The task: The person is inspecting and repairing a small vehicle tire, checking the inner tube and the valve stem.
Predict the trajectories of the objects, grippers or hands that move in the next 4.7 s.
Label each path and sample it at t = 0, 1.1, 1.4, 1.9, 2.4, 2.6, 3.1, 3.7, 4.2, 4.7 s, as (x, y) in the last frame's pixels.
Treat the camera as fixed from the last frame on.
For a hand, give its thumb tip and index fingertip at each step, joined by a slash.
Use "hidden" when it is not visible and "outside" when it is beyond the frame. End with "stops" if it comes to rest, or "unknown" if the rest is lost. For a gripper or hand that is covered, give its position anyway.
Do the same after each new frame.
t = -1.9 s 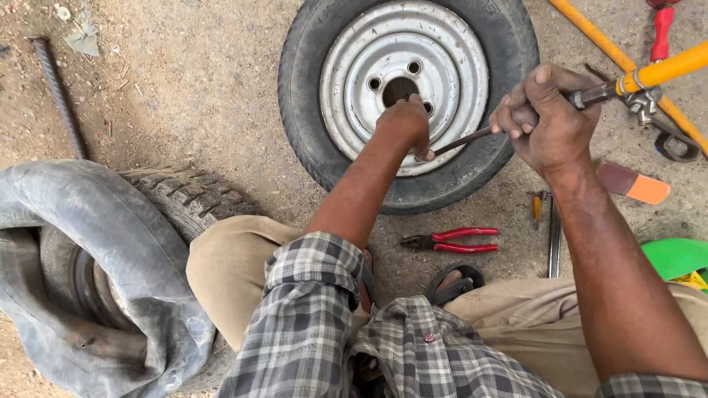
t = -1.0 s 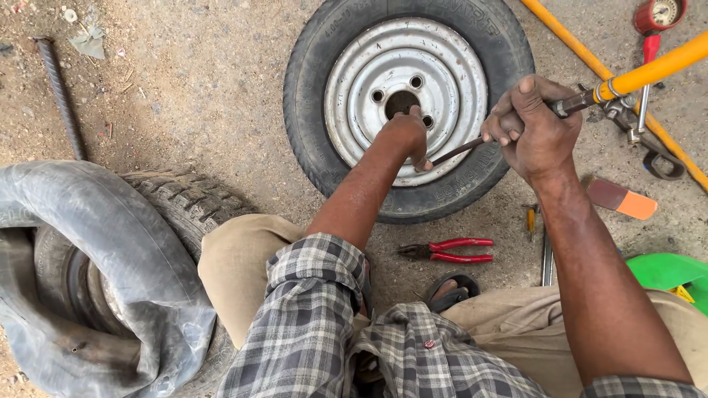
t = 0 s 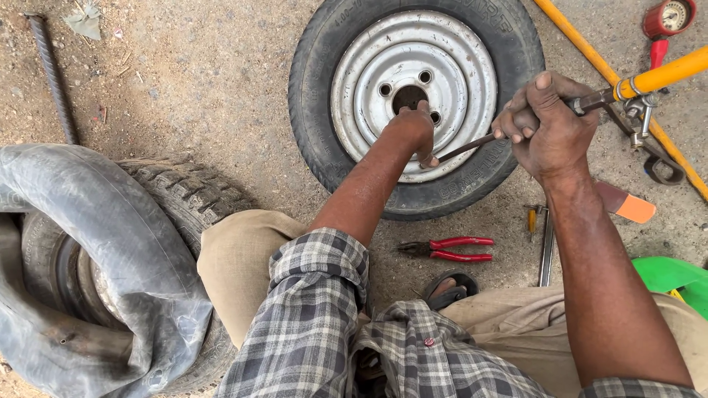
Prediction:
right hand: (542, 79)/(520, 105) (548, 75)/(523, 109) (546, 75)/(524, 109) (535, 78)/(514, 109) (541, 71)/(519, 99) (540, 72)/(518, 101) (543, 72)/(522, 101) (529, 70)/(510, 100) stops

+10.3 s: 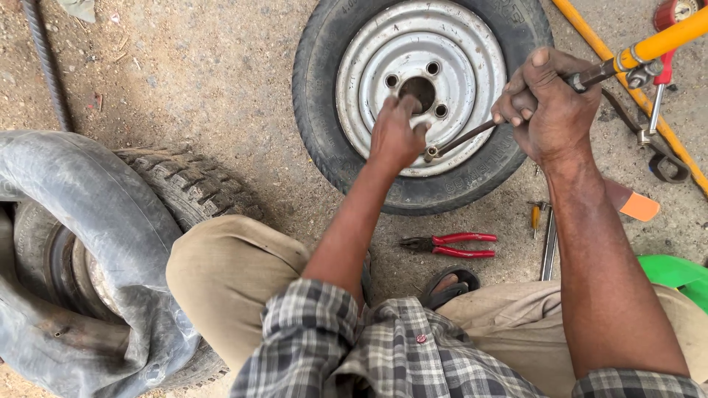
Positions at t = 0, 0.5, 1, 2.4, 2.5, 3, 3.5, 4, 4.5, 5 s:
metal air inflator wand with yellow hose: (547, 96) (518, 100) (517, 105) (524, 103) (524, 102) (526, 102) (528, 97) (529, 95) (533, 95) (535, 94)
left hand: (430, 133)/(414, 109) (448, 170)/(425, 146) (440, 163)/(426, 150) stops
right hand: (538, 59)/(516, 96) (501, 63)/(491, 98) (506, 73)/(497, 110) (517, 70)/(503, 104) (517, 71)/(503, 104) (519, 68)/(502, 102) (522, 62)/(505, 100) (525, 59)/(507, 99) (532, 60)/(513, 97) (534, 59)/(515, 98)

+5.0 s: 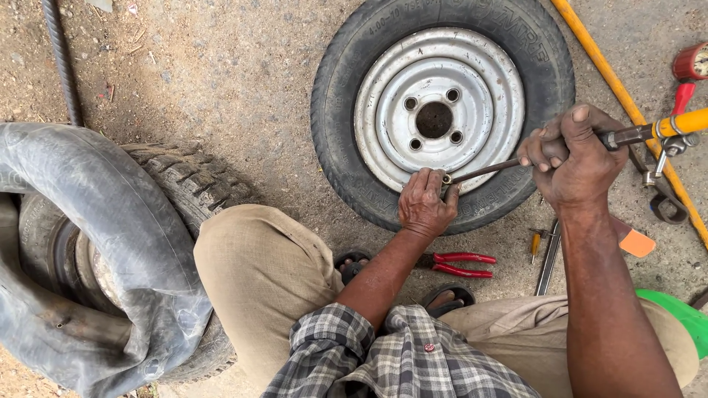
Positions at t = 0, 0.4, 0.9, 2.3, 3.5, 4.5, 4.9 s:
metal air inflator wand with yellow hose: (579, 147) (580, 150) (571, 151) (576, 153) (573, 153) (707, 196) (648, 224)
left hand: (456, 188)/(443, 174) (455, 187)/(442, 174) (455, 185)/(441, 174) (455, 184)/(440, 173) (455, 183)/(440, 170) (447, 175)/(438, 164) (433, 178)/(422, 167)
right hand: (585, 114)/(555, 146) (584, 114)/(554, 144) (570, 109)/(540, 137) (578, 105)/(554, 141) (581, 103)/(552, 136) (673, 119)/(654, 126) (597, 161)/(594, 166)

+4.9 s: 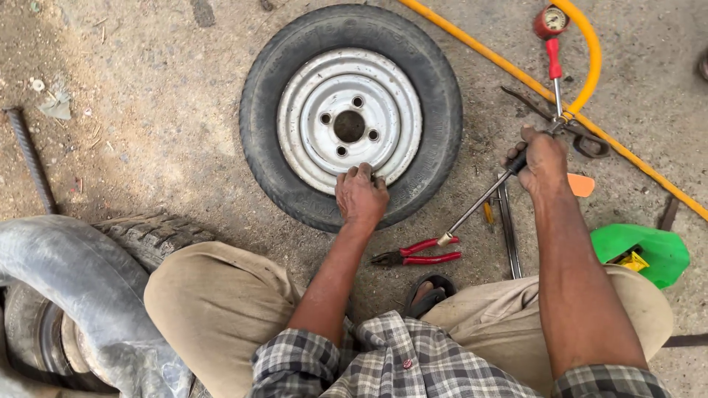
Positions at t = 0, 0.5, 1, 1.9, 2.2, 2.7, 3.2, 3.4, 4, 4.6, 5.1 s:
small black tire on a silver rim: (350, 121) (350, 121) (364, 121) outside outside outside (365, 80) (349, 108) (367, 129) stops
metal air inflator wand with yellow hose: (529, 153) (535, 166) (549, 178) (549, 178) (549, 178) (549, 178) (549, 178) (549, 178) (549, 178) (559, 172) hidden
left hand: (382, 179)/(370, 172) (373, 178)/(374, 167) (380, 174)/(376, 177) outside outside outside (416, 187)/(400, 87) (399, 213)/(394, 145) (411, 209)/(398, 162) (410, 210)/(397, 164) outside/(588, 395)
right hand: (523, 128)/(523, 133) (506, 160)/(545, 144) (468, 158)/(452, 163) (349, 172)/(345, 166) (351, 172)/(335, 179) (345, 159)/(338, 162) (483, 121)/(442, 107) (443, 161)/(417, 157) (491, 193)/(500, 194) (495, 169)/(515, 159) (563, 175)/(567, 131)

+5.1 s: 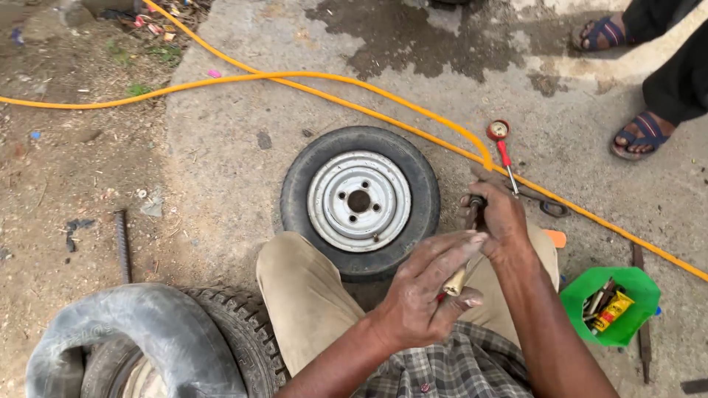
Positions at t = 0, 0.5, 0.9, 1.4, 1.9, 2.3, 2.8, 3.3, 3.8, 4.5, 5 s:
metal air inflator wand with yellow hose: (475, 216) (390, 320) (414, 262) (373, 293) (351, 305) (354, 300) (361, 303) (394, 287) (387, 290) (389, 290) (402, 290)
left hand: (482, 299)/(473, 243) (487, 260)/(476, 219) (502, 229)/(495, 190) (442, 270)/(438, 234) (373, 296)/(376, 272) (370, 285)/(374, 272) (362, 289)/(354, 284) (357, 280)/(353, 278) (360, 287)/(352, 291) (357, 294)/(365, 283) (364, 297)/(376, 280)
right hand: (474, 185)/(472, 164) (446, 207)/(431, 196) (452, 195)/(438, 195) (451, 192)/(442, 189) (428, 197)/(430, 183) (424, 199)/(426, 188) (419, 197)/(425, 184) (413, 197)/(417, 183) (411, 197)/(413, 183) (414, 205)/(418, 189) (413, 209)/(413, 198)

